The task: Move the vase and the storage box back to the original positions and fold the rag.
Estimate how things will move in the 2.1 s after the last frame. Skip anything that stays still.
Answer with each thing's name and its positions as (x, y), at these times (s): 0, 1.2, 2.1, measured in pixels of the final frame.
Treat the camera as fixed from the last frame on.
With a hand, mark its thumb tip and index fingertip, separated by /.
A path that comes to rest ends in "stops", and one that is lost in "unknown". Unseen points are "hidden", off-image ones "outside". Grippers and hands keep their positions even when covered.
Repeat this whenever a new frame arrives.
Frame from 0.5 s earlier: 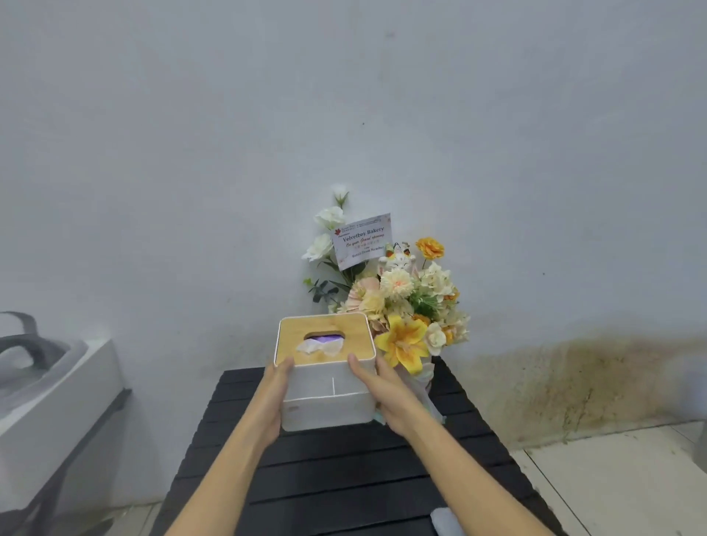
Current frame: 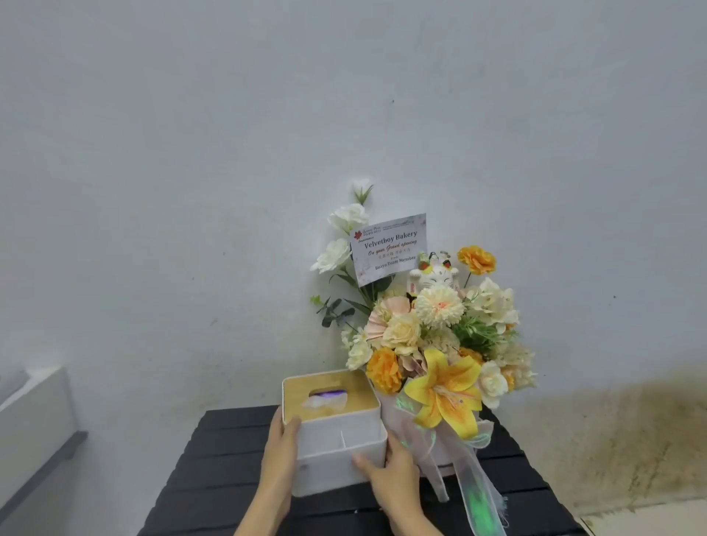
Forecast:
white tissue storage box with wooden lid: (334, 431) (346, 447) (346, 447)
left hand: (295, 417)/(297, 400) outside outside
right hand: (348, 459)/(367, 424) outside outside

